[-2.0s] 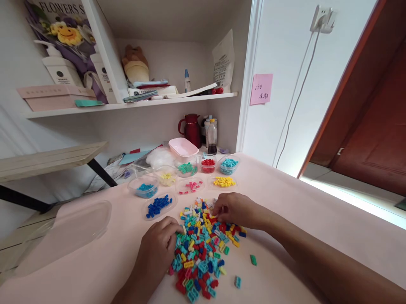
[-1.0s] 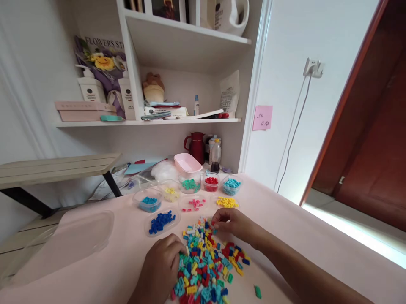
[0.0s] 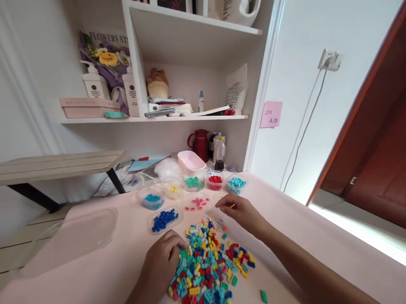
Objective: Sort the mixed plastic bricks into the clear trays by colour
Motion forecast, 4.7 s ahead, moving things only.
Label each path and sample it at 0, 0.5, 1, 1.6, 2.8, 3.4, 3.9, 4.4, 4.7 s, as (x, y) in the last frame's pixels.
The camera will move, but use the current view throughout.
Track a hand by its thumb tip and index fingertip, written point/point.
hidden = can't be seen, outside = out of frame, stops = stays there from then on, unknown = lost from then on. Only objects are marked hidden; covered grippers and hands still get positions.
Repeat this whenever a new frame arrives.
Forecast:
small red brick: hidden (213, 233) (216, 226) (221, 212) hidden hidden hidden hidden hidden
right hand: (222, 208)/(217, 209) (219, 236)/(212, 237) (217, 224)/(215, 226) (223, 213)/(221, 213) (229, 216)/(224, 218) (231, 226)/(224, 230) (229, 230)/(221, 231) (226, 230)/(218, 231) (225, 232)/(218, 232)

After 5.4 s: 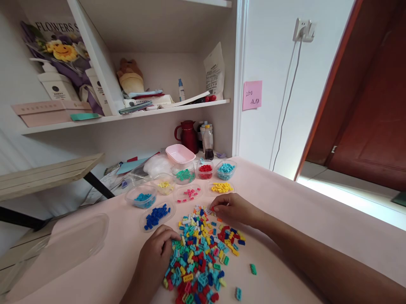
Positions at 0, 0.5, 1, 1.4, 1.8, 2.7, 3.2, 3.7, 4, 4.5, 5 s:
right hand: (215, 209)/(212, 213) (209, 177)/(206, 178) (217, 186)/(212, 188) (257, 247)/(233, 218) (232, 247)/(220, 231) (210, 232)/(206, 229) (211, 236)/(207, 234) (213, 230)/(208, 229) (217, 228)/(213, 232) (220, 230)/(214, 232) (226, 229)/(215, 229)

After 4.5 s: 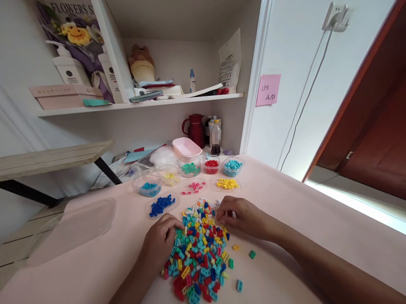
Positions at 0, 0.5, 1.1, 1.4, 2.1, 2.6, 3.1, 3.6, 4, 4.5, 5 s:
small red brick: hidden hidden hidden hidden hidden (224, 231) (224, 231) (219, 219) hidden hidden hidden
right hand: (224, 224)/(218, 225) (230, 223)/(219, 222) (231, 227)/(218, 226) (228, 225)/(218, 222) (228, 231)/(224, 231) (226, 227)/(219, 224) (228, 233)/(222, 232) (226, 215)/(222, 216) (217, 153)/(214, 149) (216, 203)/(212, 204) (221, 228)/(215, 224)

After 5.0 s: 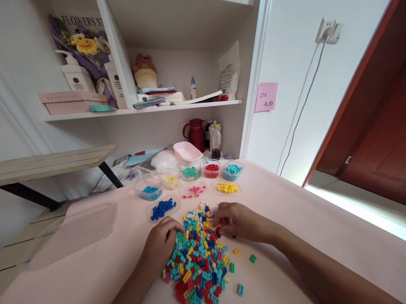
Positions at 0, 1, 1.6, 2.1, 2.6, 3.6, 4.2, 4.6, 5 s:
small red brick: hidden hidden (218, 232) (219, 223) hidden hidden hidden hidden hidden
right hand: (222, 232)/(216, 228) (225, 232)/(222, 231) (226, 230)/(222, 231) (221, 223)/(219, 223) (215, 167)/(216, 169) (217, 228)/(209, 229) (226, 237)/(217, 232) (226, 240)/(216, 231) (225, 241)/(219, 234)

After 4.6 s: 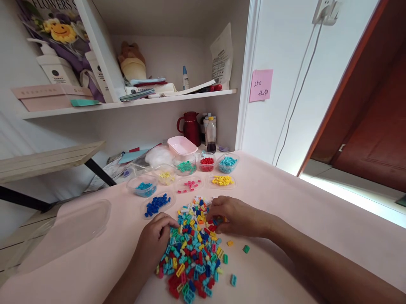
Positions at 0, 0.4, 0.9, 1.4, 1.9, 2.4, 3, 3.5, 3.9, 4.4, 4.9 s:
small red brick: hidden hidden hidden hidden hidden hidden hidden (207, 223) (208, 214) (208, 212) hidden
right hand: (219, 233)/(210, 225) (219, 233)/(212, 227) (220, 231)/(216, 229) (222, 229)/(211, 224) (219, 224)/(215, 227) (215, 222)/(212, 225) (215, 223)/(210, 224) (212, 225)/(208, 227) (210, 216)/(208, 215) (210, 214)/(210, 213) (208, 159)/(206, 160)

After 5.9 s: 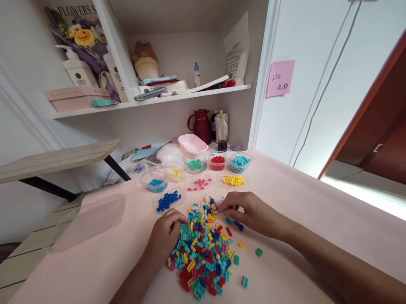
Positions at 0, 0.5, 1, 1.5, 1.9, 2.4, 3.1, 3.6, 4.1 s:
small red brick: hidden hidden (222, 222) (221, 206) hidden hidden hidden hidden hidden
right hand: (225, 212)/(219, 216) (223, 233)/(213, 237) (224, 218)/(221, 222) (222, 199)/(220, 202) (227, 153)/(224, 151) (233, 206)/(230, 207) (239, 217)/(231, 220) (235, 218)/(230, 220) (234, 218)/(227, 218)

